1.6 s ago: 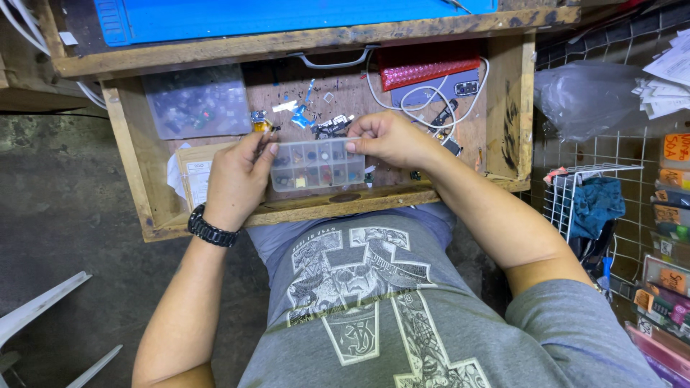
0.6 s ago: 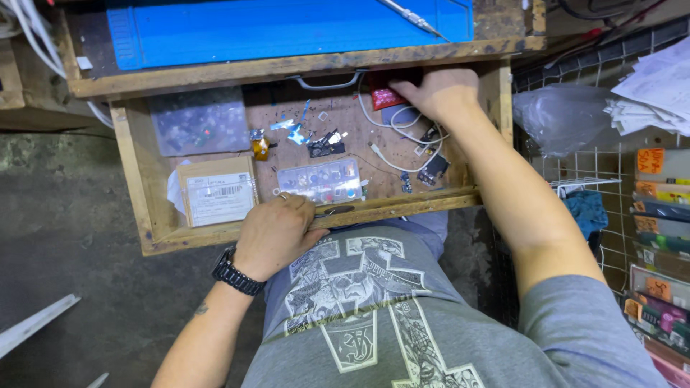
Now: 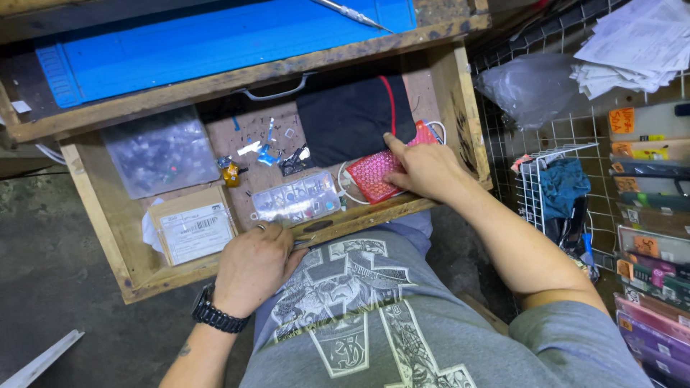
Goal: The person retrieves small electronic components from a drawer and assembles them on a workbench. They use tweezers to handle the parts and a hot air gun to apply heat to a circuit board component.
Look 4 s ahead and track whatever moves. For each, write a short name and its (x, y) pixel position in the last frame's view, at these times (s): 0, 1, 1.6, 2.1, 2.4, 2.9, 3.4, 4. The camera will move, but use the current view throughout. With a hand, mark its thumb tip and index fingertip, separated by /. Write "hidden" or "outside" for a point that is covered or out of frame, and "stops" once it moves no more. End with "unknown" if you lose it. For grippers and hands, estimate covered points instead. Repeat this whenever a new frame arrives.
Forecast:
large translucent plastic case: (162, 154) (162, 154) (162, 154) (158, 149) (164, 155) (147, 180) (132, 206) (124, 209)
red bubble wrap pouch: (388, 167) (314, 169) stops
black pouch with red trim: (356, 116) (305, 184) (298, 174) stops
white cable: (388, 164) (426, 133) stops
deep wooden drawer: (286, 178) (285, 163) stops
black tweezers: hidden (282, 189) (285, 183) (215, 153) (170, 135) (159, 185) (168, 222) (177, 224)
left hand: (303, 255)/(283, 251) (292, 201)/(275, 162) (298, 198)/(276, 161) (206, 132)/(173, 125) (195, 146)/(160, 140) (167, 190)/(150, 172) (168, 227)/(157, 211) (171, 233)/(165, 216)
right hand: (390, 182)/(391, 137) (318, 139)/(313, 123) (210, 66)/(206, 38) (284, 71)/(279, 40) (310, 84)/(307, 52) (222, 115)/(211, 82) (257, 97)/(246, 72) (192, 122)/(185, 100)

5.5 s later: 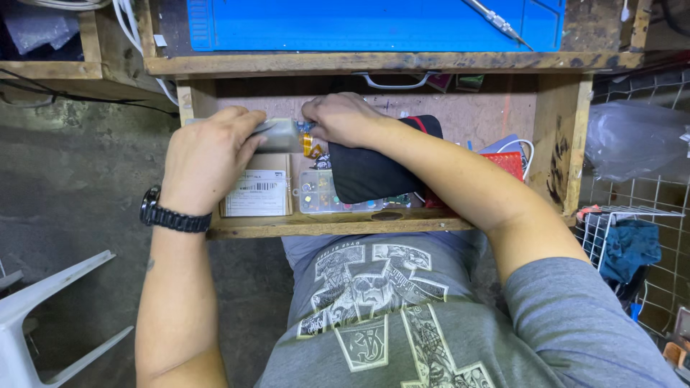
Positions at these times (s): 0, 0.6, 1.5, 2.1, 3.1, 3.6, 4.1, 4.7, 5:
small clear compartment box: (340, 194) (340, 194) (340, 182) (276, 128) hidden hidden hidden hidden hidden
large translucent plastic case: (259, 136) (255, 125) (256, 104) (256, 104) hidden hidden hidden hidden hidden
black pouch with red trim: (383, 164) (377, 163) (418, 97) (426, 100) hidden hidden hidden hidden hidden
deep wooden drawer: (383, 153) (383, 153) (383, 153) (383, 153) (383, 50) hidden hidden hidden hidden
shallow wooden drawer with blue mat: (388, 27) (388, 27) (388, 27) (388, 27) (388, 27) (359, 22) (365, 66) (356, 75) (356, 75)
amber-taped flex cable part: (308, 140) (326, 121) (330, 113) (330, 113) hidden hidden hidden hidden hidden
black tweezers: hidden hidden hidden (229, 109) hidden hidden hidden outside outside
tiny metal connector: hidden hidden hidden hidden hidden outside outside (406, 57) (401, 20)
left hand: (264, 138)/(263, 119) (256, 97)/(254, 100) (318, 198)/(310, 170) (242, 119)/(238, 106) (309, 61)/(294, 36) (360, 23)/outside (368, 89)/(377, 77) outside outside
right hand: (315, 134)/(316, 119) (339, 124)/(343, 111) (411, 123)/(415, 98) (453, 176)/(459, 155) (461, 31)/(469, 27) outside outside (399, 63)/(368, 56) (371, 9)/(359, 10)

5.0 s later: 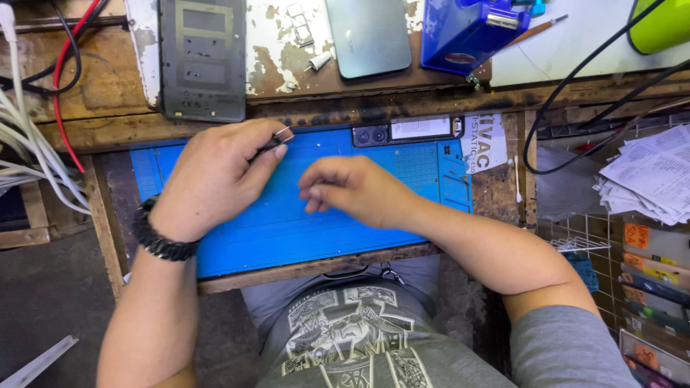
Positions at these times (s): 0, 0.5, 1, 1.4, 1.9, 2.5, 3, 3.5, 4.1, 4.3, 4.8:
black tweezers: (273, 141) (299, 164) (304, 167) (291, 160) (295, 164) (293, 162) (293, 162) (292, 172) stops
tiny metal connector: (339, 208) (324, 163) (327, 167) (331, 171) (330, 169) (327, 168) (329, 168) (332, 170) (332, 177) stops
left hand: (280, 154)/(278, 141) (305, 185)/(307, 158) (312, 176)/(319, 157) (312, 162)/(314, 164) (318, 163)/(320, 170) (317, 161)/(319, 170) (316, 163)/(319, 172) (323, 174)/(320, 169) stops
right hand: (314, 193)/(305, 189) (359, 116)/(306, 146) (369, 133)/(311, 144) (342, 172)/(334, 165) (338, 169)/(336, 168) (338, 176)/(329, 166) (337, 175)/(331, 169) (345, 168)/(336, 166) (343, 181)/(335, 173) stops

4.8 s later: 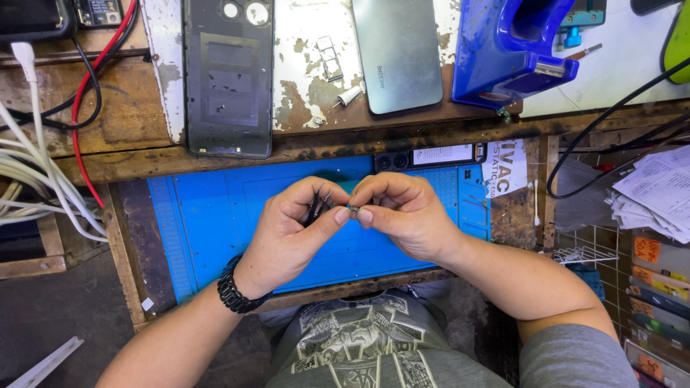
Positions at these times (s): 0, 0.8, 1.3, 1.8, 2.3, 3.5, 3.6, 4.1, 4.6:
black tweezers: (315, 208) (307, 198) (301, 204) (303, 203) (309, 199) (337, 234) (353, 218) (316, 211) (330, 201)
tiny metal connector: (354, 209) (331, 187) (353, 172) hidden hidden hidden hidden hidden hidden
left hand: (345, 212)/(345, 205) (336, 195)/(336, 191) (327, 198)/(328, 194) (329, 198)/(330, 196) (333, 195)/(334, 185) (358, 220)/(354, 214) (361, 221)/(358, 214) (332, 210)/(331, 200) (334, 207)/(335, 198)
right hand: (363, 215)/(360, 205) (370, 207)/(348, 189) (375, 181)/(366, 186) (375, 204)/(359, 186) (370, 214)/(361, 201) outside outside outside outside

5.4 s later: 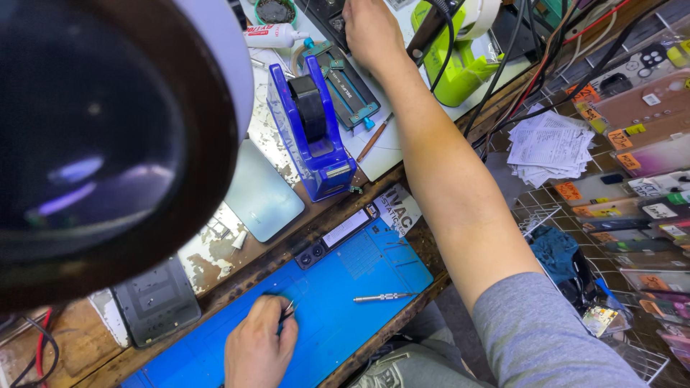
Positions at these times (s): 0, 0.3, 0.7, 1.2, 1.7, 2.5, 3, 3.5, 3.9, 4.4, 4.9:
black tweezers: (286, 313) (285, 312) (287, 314) (288, 310) (292, 311) (281, 321) (269, 331) (251, 368) (254, 359) stops
tiny metal connector: hidden hidden hidden hidden hidden hidden (276, 321) (285, 337) stops
tiny dark metal component: hidden hidden hidden hidden hidden (358, 245) (288, 333) stops
left hand: (291, 317)/(286, 309) (291, 316)/(285, 309) (292, 318)/(286, 309) (294, 317)/(287, 309) (296, 317)/(289, 310) (284, 328)/(279, 324) (272, 336)/(267, 318) (276, 349)/(272, 336) stops
right hand: (348, 9)/(351, 9) (349, 23)/(353, 15) (347, 16)/(349, 16) (351, 25)/(351, 23) (341, 24)/(343, 22) (373, 245)/(371, 237) (299, 329)/(295, 323) (294, 336)/(291, 330) stops

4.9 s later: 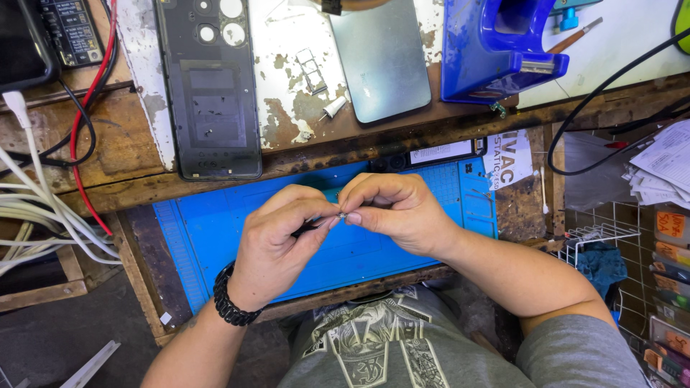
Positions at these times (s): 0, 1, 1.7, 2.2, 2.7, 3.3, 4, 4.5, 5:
black tweezers: (307, 225) (317, 228) (310, 222) (312, 222) (313, 220) (316, 221) (318, 219) (319, 219) (303, 212)
tiny metal connector: (342, 214) (333, 209) (336, 188) stops
tiny dark metal component: (344, 214) (345, 211) hidden hidden hidden outside outside hidden hidden
left hand: (333, 221)/(336, 210) (342, 217)/(342, 208) (335, 215)/(331, 212) (338, 213)/(333, 210) (338, 215)/(334, 210) (341, 213)/(336, 211) (339, 214)/(336, 210) (337, 213)/(334, 208) (311, 213)/(313, 206)
right hand: (354, 218)/(349, 212) (350, 213)/(345, 205) outside unknown

